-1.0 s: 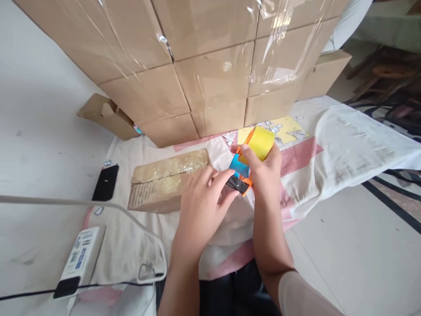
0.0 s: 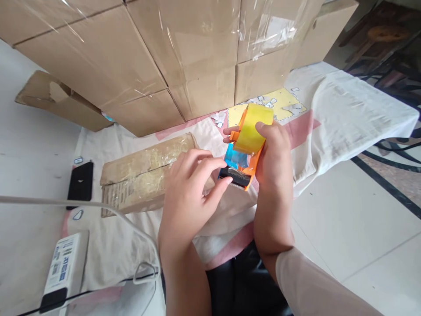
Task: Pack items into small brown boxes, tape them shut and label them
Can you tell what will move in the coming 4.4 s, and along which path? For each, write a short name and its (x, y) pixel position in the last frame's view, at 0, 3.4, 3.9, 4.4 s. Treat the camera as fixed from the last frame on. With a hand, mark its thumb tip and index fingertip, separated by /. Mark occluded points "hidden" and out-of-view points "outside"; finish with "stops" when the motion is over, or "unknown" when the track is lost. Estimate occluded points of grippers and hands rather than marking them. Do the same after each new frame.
orange and blue tape dispenser with yellow roll: (246, 146) hidden (241, 151) (248, 155)
strip of clear tape: hidden (228, 206) (234, 217) (236, 218)
left hand: (225, 175)/(227, 169) (229, 220)/(225, 225) (227, 238)/(225, 246) (227, 226)/(223, 243)

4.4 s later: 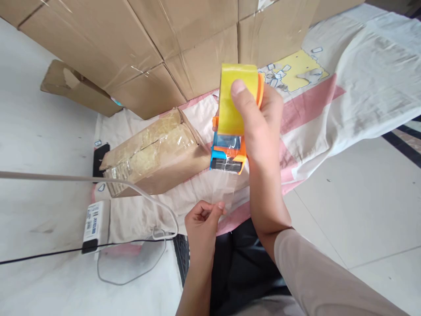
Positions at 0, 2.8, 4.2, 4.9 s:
orange and blue tape dispenser with yellow roll: (232, 120) (303, 102) (305, 98) (305, 98)
strip of clear tape: (224, 189) (201, 252) (108, 172) (125, 169)
left hand: (221, 200)/(218, 216) (192, 265)/(189, 243) (97, 194)/(103, 187) (93, 224)/(113, 204)
right hand: (232, 77)/(234, 106) (336, 39)/(320, 67) (98, 155)/(110, 159) (109, 153)/(117, 157)

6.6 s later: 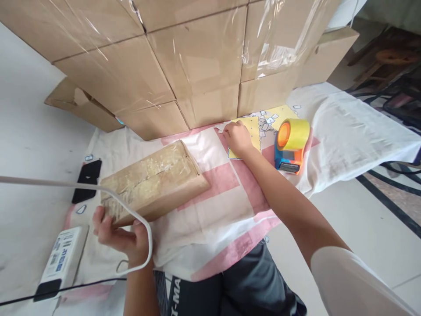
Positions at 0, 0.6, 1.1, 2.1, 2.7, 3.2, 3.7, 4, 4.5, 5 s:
small white label sticker: (222, 132) (197, 158) (190, 174) (188, 178) (191, 166) (192, 169) (193, 168) (195, 168) (190, 167) (192, 167)
left hand: (142, 218)/(109, 213) (129, 226)/(96, 222) (123, 228)/(89, 223) (124, 224)/(99, 216) (137, 219)/(105, 214) (138, 220)/(100, 217) (138, 221)/(101, 218) (136, 224)/(100, 218) (141, 222)/(100, 216) (137, 225)/(98, 217)
right hand: (227, 132)/(223, 137) (196, 155)/(201, 158) (193, 180)/(195, 183) (189, 184)/(188, 177) (195, 171)/(192, 172) (195, 173)/(190, 179) (195, 178)/(189, 181) (199, 168)/(193, 168) (197, 172)/(185, 168) (195, 168)/(188, 168)

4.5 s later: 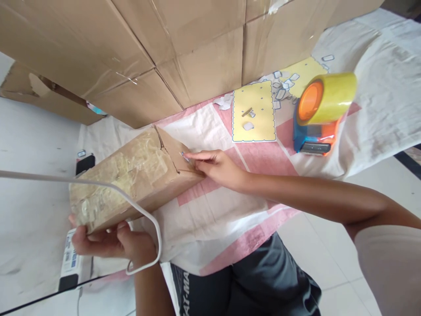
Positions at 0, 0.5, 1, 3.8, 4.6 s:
small white label sticker: hidden hidden hidden (218, 99) (209, 106)
left hand: (138, 224)/(87, 224) (134, 227)/(84, 226) (143, 224)/(93, 217) (135, 216)/(91, 214) unknown
right hand: (196, 163)/(180, 159) (192, 158)/(183, 159) (186, 164)/(181, 166) (218, 105)/(222, 102) (210, 103)/(222, 115)

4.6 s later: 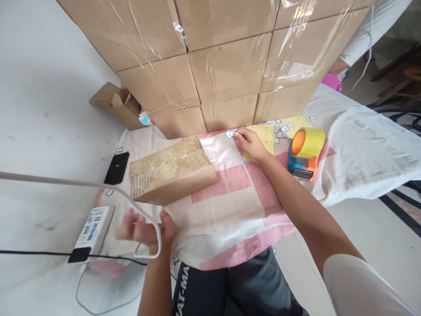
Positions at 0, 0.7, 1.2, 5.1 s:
small taped brown box: (172, 171) (172, 171) (172, 171) (356, 86)
small white label sticker: (231, 133) (226, 160) (253, 125) hidden
right hand: (233, 132)/(237, 141) (229, 155)/(237, 160) (253, 125)/(260, 134) (337, 118)/(379, 107)

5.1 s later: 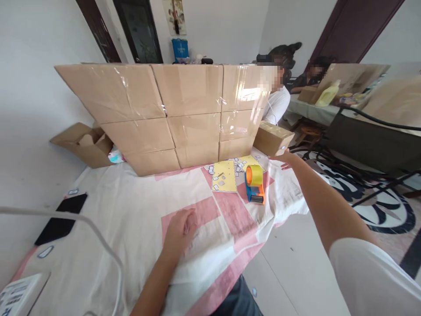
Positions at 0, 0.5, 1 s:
left hand: (191, 221)/(194, 211) (164, 212)/(169, 217) (85, 172)/(81, 173)
right hand: (268, 158)/(286, 151) (196, 160)/(203, 169) (98, 170)/(102, 157)

